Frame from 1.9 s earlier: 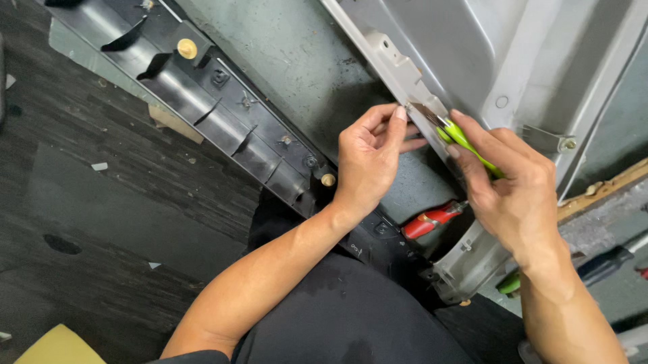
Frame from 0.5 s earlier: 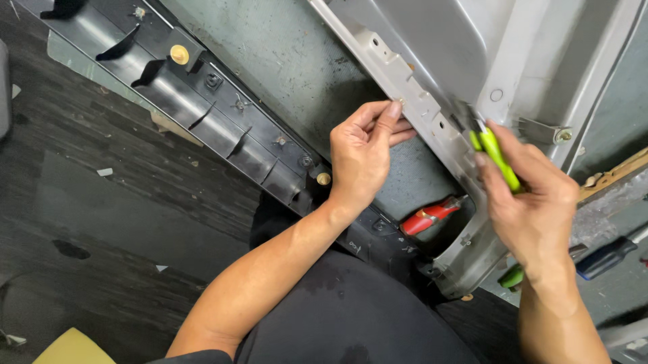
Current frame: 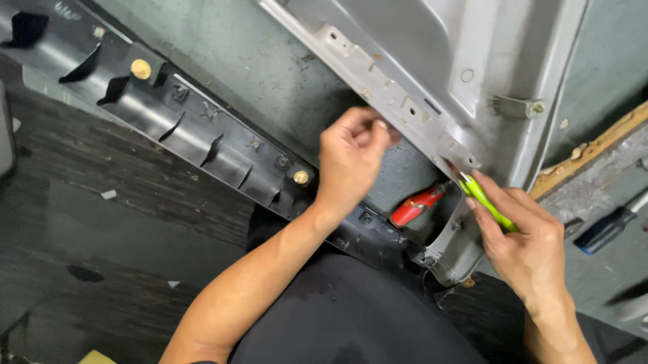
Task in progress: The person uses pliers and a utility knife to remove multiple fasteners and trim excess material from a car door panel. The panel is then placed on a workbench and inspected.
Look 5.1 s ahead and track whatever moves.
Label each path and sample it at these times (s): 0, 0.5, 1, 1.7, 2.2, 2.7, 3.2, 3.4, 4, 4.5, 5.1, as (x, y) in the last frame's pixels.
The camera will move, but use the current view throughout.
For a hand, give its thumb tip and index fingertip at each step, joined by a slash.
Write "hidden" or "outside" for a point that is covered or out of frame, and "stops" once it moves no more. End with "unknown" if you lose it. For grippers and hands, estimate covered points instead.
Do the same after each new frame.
lime green utility knife: (480, 196) (490, 186) (446, 129) (298, 38) (292, 27) outside outside outside outside outside outside
left hand: (383, 121)/(392, 118) (432, 153)/(430, 148) (271, 61)/(261, 25) (263, 20)/(271, 18) (274, 32)/(273, 8) outside outside outside outside stops
right hand: (471, 202)/(478, 170) (483, 196)/(494, 166) (444, 138)/(449, 105) (301, 51)/(289, 7) (298, 48)/(280, 0) (302, 10)/outside outside outside outside outside outside

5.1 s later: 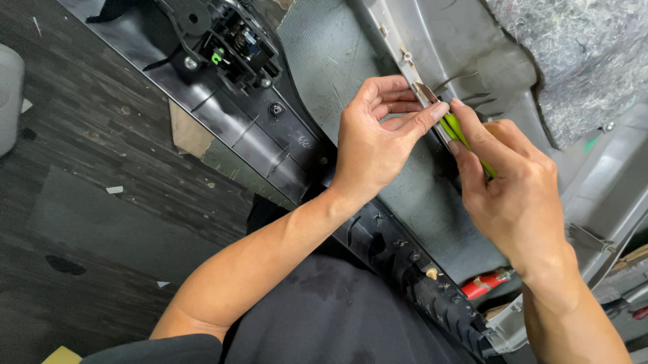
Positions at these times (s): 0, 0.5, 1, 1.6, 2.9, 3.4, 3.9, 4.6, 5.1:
lime green utility knife: (455, 127) (450, 136) (449, 144) (462, 144) (444, 144) (437, 135) (436, 129) (404, 100) (408, 98)
left hand: (440, 111)/(415, 85) (441, 115)/(418, 89) (439, 118)/(418, 84) (411, 81)/(395, 81) (425, 118)/(421, 102) (418, 114)/(422, 107) (416, 112)/(422, 107) (391, 83)/(384, 59) (397, 88)/(381, 58)
right hand: (458, 149)/(455, 101) (457, 159)/(453, 115) (449, 164)/(453, 120) (456, 165)/(467, 118) (453, 158)/(441, 120) (448, 162)/(441, 118) (452, 151)/(440, 105) (406, 109)/(398, 68) (413, 112)/(404, 71)

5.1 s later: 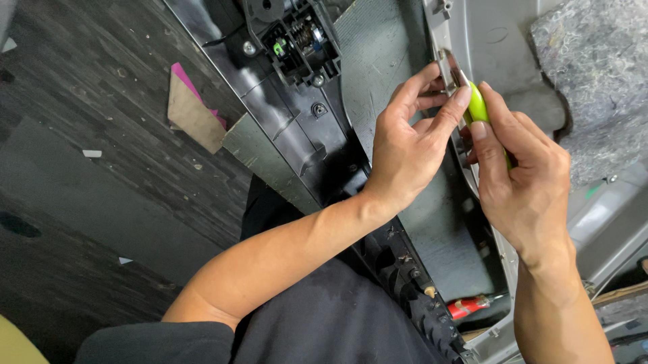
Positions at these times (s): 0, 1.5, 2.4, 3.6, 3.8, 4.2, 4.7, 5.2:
lime green utility knife: (477, 109) (485, 112) (478, 108) (549, 154) (571, 168) (581, 185) (579, 216) (586, 270)
long black plastic door trim: (342, 187) (342, 187) (342, 187) (342, 187) (342, 187) (342, 187) (355, 190) (349, 174)
gray car door panel: (562, 119) (562, 119) (562, 119) (562, 119) (562, 119) (562, 119) (562, 119) (578, 104)
left hand: (464, 98)/(446, 65) (473, 101)/(460, 60) (474, 99)/(458, 58) (454, 38)/(445, 51) (453, 47)/(453, 56) (253, 65)/(199, 34) (315, 113)/(309, 88) (320, 65)/(312, 54)
right hand: (478, 123)/(481, 82) (483, 131)/(490, 93) (479, 122)/(482, 84) (555, 155)/(565, 115) (572, 177)/(582, 140) (587, 187)/(597, 151) (575, 220)/(588, 187) (580, 275)/(591, 247)

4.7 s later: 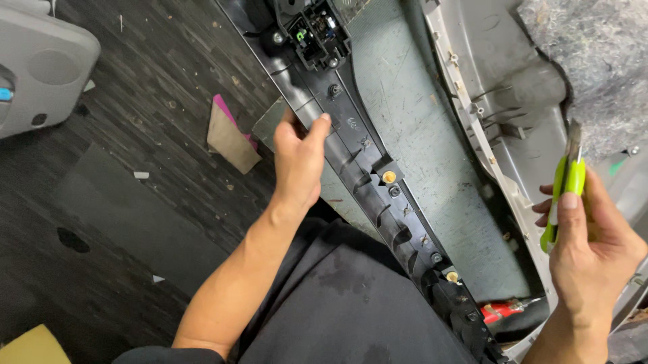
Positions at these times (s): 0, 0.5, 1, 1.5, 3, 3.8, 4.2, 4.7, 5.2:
lime green utility knife: (568, 184) (588, 243) (642, 352) outside outside stops
green-handled pliers: hidden hidden outside outside (504, 338) (494, 317) (492, 309) (489, 295) (487, 322)
long black plastic door trim: (364, 182) (362, 171) (334, 141) (320, 132) (366, 126) (341, 153) (346, 153) (352, 159) (346, 157)
gray car door panel: (562, 91) (561, 99) (538, 146) (488, 153) (534, 187) stops
left hand: (328, 116)/(322, 98) (331, 79)/(324, 73) (343, 100)/(306, 99) (331, 86)/(324, 93) (370, 123)/(379, 126) (415, 258)/(415, 259) stops
right hand: (568, 190)/(575, 162) (590, 253)/(597, 227) (644, 357)/(632, 338) outside (505, 333)/(481, 328) (486, 312)/(465, 323) (475, 300)/(472, 319) (493, 317)/(500, 286) (485, 324)/(478, 329)

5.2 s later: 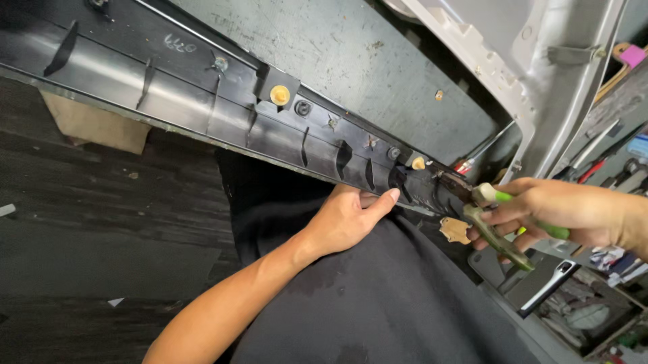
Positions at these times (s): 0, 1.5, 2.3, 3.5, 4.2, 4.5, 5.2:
green-handled pliers: (490, 210) (463, 203) (452, 204) (444, 201) (450, 208) (448, 209) (460, 198)
long black plastic door trim: (261, 119) (290, 125) (315, 112) (318, 110) (322, 109) (320, 113) (315, 116)
left hand: (393, 195)/(394, 188) (388, 138)/(382, 130) (390, 136)/(389, 125) (388, 135)/(389, 124) (389, 134)/(389, 121) (386, 137)/(386, 125) (384, 137)/(381, 128)
right hand: (489, 211)/(483, 212) (475, 186)/(443, 186) (462, 187)/(438, 196) (446, 183)/(432, 210) (456, 199)/(431, 209) (451, 194)/(435, 211) (459, 205)/(471, 175)

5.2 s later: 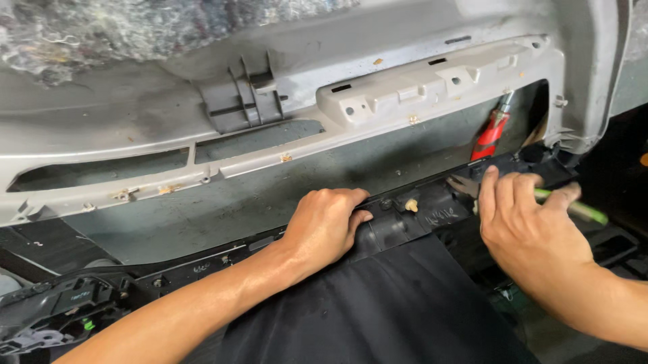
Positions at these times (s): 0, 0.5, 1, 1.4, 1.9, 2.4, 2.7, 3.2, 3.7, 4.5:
green-handled pliers: (501, 196) (499, 200) (494, 196) (494, 200) (491, 205) (485, 209) (496, 216) (549, 167) (584, 189) (568, 173)
left hand: (366, 214)/(362, 201) (366, 215)/(363, 198) (366, 214)/(363, 196) (366, 214)/(362, 200) (366, 213)/(359, 204) (363, 211)/(355, 205) (363, 211)/(354, 206) (365, 207)/(361, 188) (381, 203)/(370, 181) (385, 196)/(376, 183)
right hand: (500, 210)/(500, 165) (505, 215)/(509, 173) (498, 214)/(501, 171) (493, 214)/(499, 175) (485, 213)/(500, 186) (466, 203)/(485, 226) (492, 197)/(480, 225) (541, 171)/(525, 166) (581, 185)/(559, 183) (562, 170)/(539, 187)

